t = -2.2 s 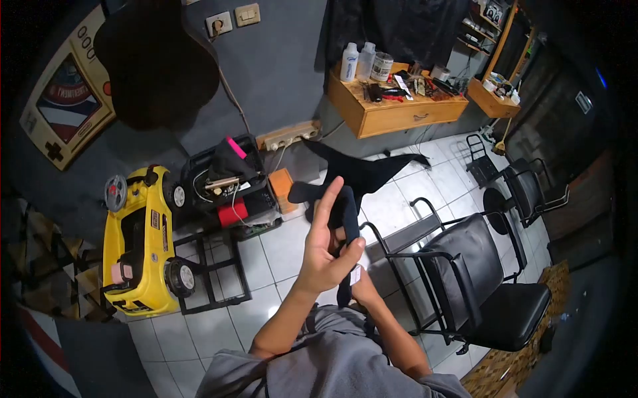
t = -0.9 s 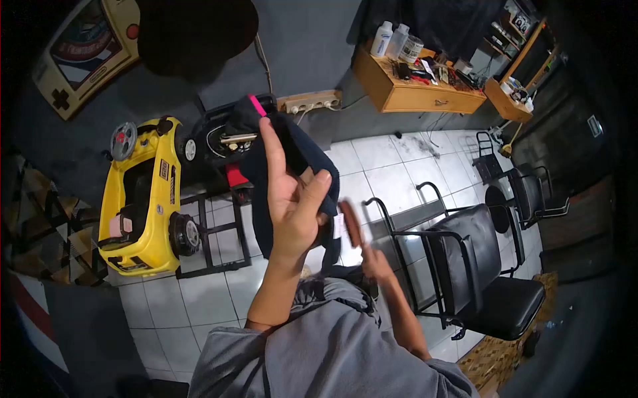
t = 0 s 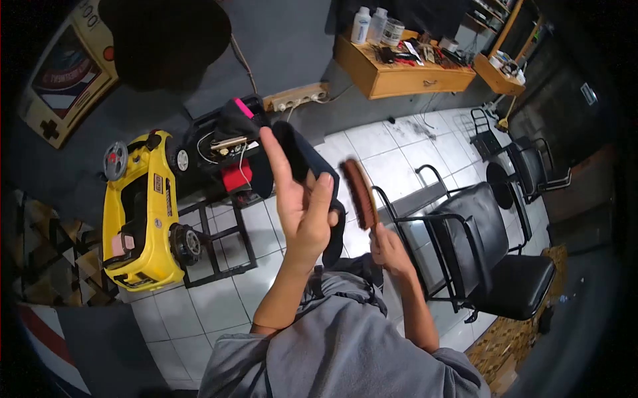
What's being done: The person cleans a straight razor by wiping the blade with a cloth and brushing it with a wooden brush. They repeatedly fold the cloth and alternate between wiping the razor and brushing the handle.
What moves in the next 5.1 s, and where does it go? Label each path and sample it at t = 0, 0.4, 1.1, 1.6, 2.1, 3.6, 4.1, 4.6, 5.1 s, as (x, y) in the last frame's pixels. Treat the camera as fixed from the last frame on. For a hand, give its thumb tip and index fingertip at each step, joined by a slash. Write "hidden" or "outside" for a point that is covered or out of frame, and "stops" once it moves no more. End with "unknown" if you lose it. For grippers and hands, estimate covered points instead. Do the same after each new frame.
dark navy cloth: (311, 164) (312, 143) (296, 189) (283, 207) (314, 243) (317, 236) (312, 227) (307, 208) (309, 247)
wooden brush: (364, 202) (331, 254) (311, 244) (365, 198) (328, 210) (357, 182) (344, 254) (430, 213) (338, 246)
left hand: (328, 174)/(263, 134) (327, 146)/(252, 107) (331, 150)/(256, 133) (308, 206)/(261, 182) (279, 234)/(278, 220) (272, 223)/(278, 209) (283, 278)/(293, 275) (253, 215)/(243, 189) (283, 287)/(288, 281)
right hand: (379, 228)/(372, 244) (339, 260)/(343, 262) (325, 250)/(325, 253) (359, 223)/(354, 213) (345, 255)/(348, 247) (371, 216)/(366, 206) (365, 269)/(363, 265) (389, 204)/(383, 188) (361, 269)/(355, 263)

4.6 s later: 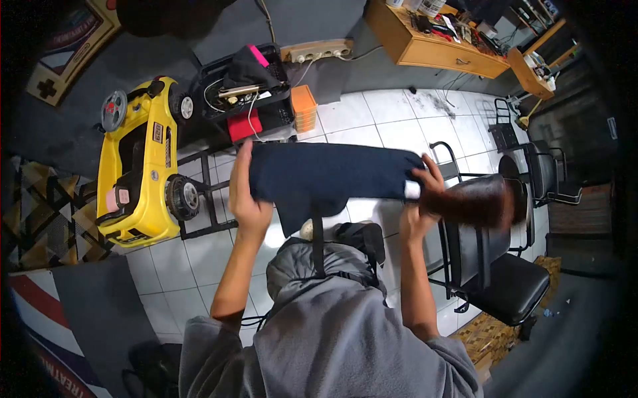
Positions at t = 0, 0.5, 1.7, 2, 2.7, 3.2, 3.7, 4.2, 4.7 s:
dark navy cloth: (327, 176) (316, 211) (475, 189) (495, 176) (527, 216) (539, 215) (525, 217) (532, 233) (522, 228)
wooden brush: (461, 206) (347, 214) (419, 204) (437, 209) (427, 219) (448, 214) (486, 193) (426, 235) (479, 209)
left hand: (261, 177)/(253, 147) (283, 252)/(289, 245) (475, 155)/(467, 147) (495, 154)/(480, 137) (530, 190)/(525, 173) (543, 196)/(539, 190) (527, 205)/(524, 203) (536, 210)/(534, 207) (529, 208)/(527, 204)
right hand: (418, 185)/(416, 167) (367, 243)/(362, 235) (433, 213)/(426, 220) (448, 221)/(440, 235) (436, 225)/(437, 232) (454, 218)/(445, 219) (489, 209)/(478, 220) (429, 233)/(434, 235) (483, 219)/(471, 229)

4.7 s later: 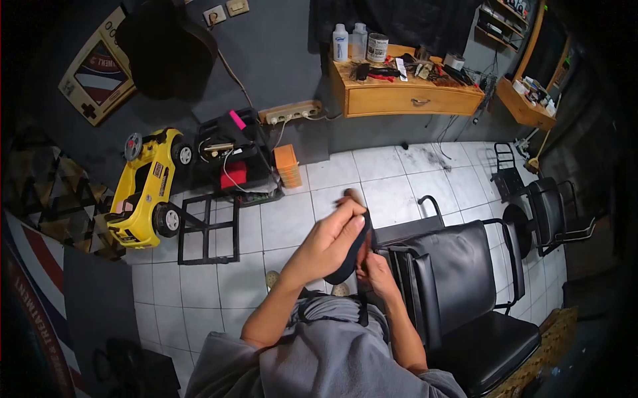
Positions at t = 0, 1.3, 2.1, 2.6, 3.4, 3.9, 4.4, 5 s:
dark navy cloth: (353, 251) (335, 239) (319, 240) (333, 230) (342, 222) (318, 235) (313, 241) (351, 235)
wooden brush: (364, 244) (369, 259) (370, 286) hidden hidden (362, 240) (357, 281) (360, 269)
left hand: (360, 223)/(365, 220) (320, 198)/(326, 199) (293, 191)/(292, 179) (321, 202)/(332, 196) (339, 200)/(348, 194) (305, 198)/(304, 172) (285, 192)/(267, 155) (339, 208)/(328, 175)
right hand: (366, 255)/(357, 267) (378, 269)/(371, 288) (370, 284)/(377, 294) (346, 276)/(348, 282) (345, 264)/(344, 278) (374, 255)/(368, 273) (355, 281)/(362, 284) (354, 256)/(344, 269)

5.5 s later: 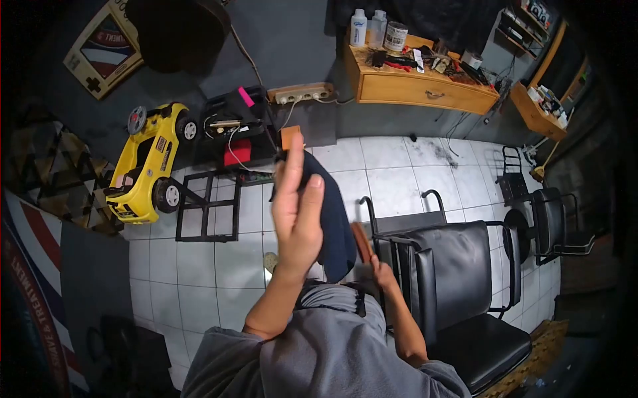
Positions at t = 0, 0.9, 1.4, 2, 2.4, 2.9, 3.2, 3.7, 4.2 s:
dark navy cloth: (331, 217) (334, 219) (332, 215) (333, 177) (313, 188) (259, 177) (221, 172) (232, 195) (247, 213)
wooden brush: (364, 246) (367, 226) (350, 274) (355, 235) (357, 229) (306, 253) (326, 259) (257, 169) (262, 186)
left hand: (314, 177)/(295, 138) (315, 177)/(277, 152) (292, 160)/(259, 139) (297, 193)/(258, 172) (288, 169)/(254, 152) (249, 133)/(210, 131) (194, 156)/(171, 155) (233, 193)/(235, 173) (239, 204)/(239, 201)
right hand: (372, 258)/(374, 267) (379, 244)/(368, 262) (352, 274)/(359, 280) (366, 237)/(359, 260) (367, 242)/(362, 260) (307, 258)/(313, 264) (336, 267)/(344, 273) (250, 212)/(258, 208) (255, 219)/(269, 217)

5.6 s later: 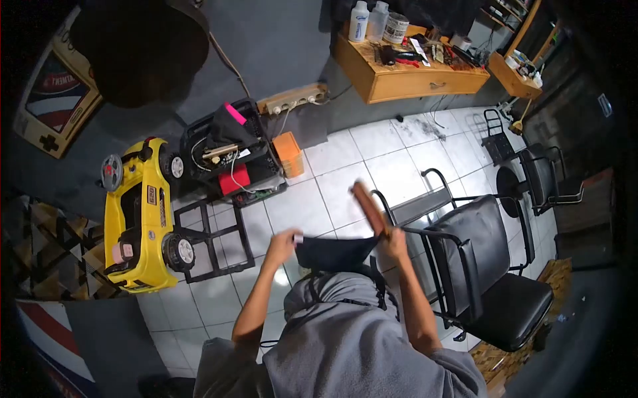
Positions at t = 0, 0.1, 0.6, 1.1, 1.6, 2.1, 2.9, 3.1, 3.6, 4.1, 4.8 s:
dark navy cloth: (335, 253) (337, 236) (330, 227) (344, 211) (322, 246) (352, 207) (347, 242) (345, 238) (348, 244) (344, 243) (364, 245)
wooden brush: (371, 212) (395, 184) (362, 251) (453, 228) (359, 250) (421, 213) (394, 220) (391, 230) (391, 254) (392, 256) (391, 259)
left hand: (291, 244)/(299, 234) (288, 214)/(299, 202) (295, 283)/(305, 277) (285, 217)/(295, 181) (291, 280)/(303, 270) (299, 236)/(307, 204) (318, 236)/(319, 229) (315, 234)/(316, 227) (314, 232)/(317, 229) (356, 249)/(365, 240) (368, 257)/(374, 246)
right hand: (382, 235)/(386, 234) (394, 214)/(390, 214) (378, 270)/(379, 266) (419, 209)/(415, 193) (380, 266)/(381, 264) (403, 217)/(404, 200) (389, 244)/(396, 223) (392, 246)/(385, 234) (383, 259)/(388, 255) (370, 261)/(372, 239) (374, 268)/(375, 239)

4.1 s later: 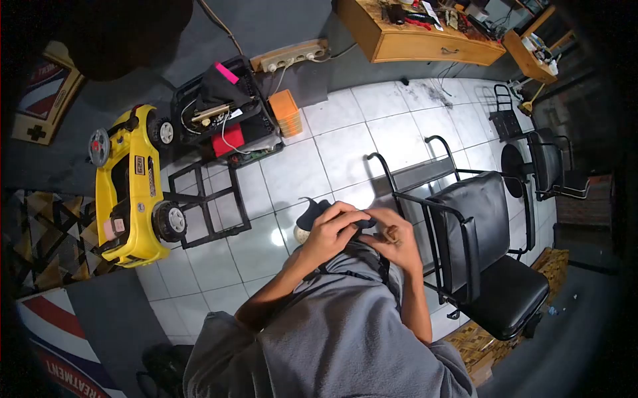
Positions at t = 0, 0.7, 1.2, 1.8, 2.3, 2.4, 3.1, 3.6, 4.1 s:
dark navy cloth: (339, 217) (361, 221) (372, 207) (370, 219) (379, 213) (374, 219) (379, 216) (392, 213) (396, 208)
wooden brush: (392, 235) (390, 240) (424, 233) (408, 234) (415, 236) (403, 234) (437, 229) (457, 229) (442, 235)
left hand: (352, 225)/(363, 215) (365, 234)/(372, 223) (360, 229)/(368, 221) (371, 240)/(374, 230) (371, 232)/(371, 223) (374, 236)/(377, 224) (338, 219)/(342, 211) (337, 221)/(333, 194) (317, 206)/(320, 201)
right hand: (367, 238)/(370, 214) (370, 248)/(373, 214) (398, 242)/(414, 191) (386, 242)/(401, 236) (395, 243)/(397, 211) (387, 245)/(388, 222) (412, 222)/(422, 222) (437, 210)/(443, 215) (440, 209)/(445, 212)

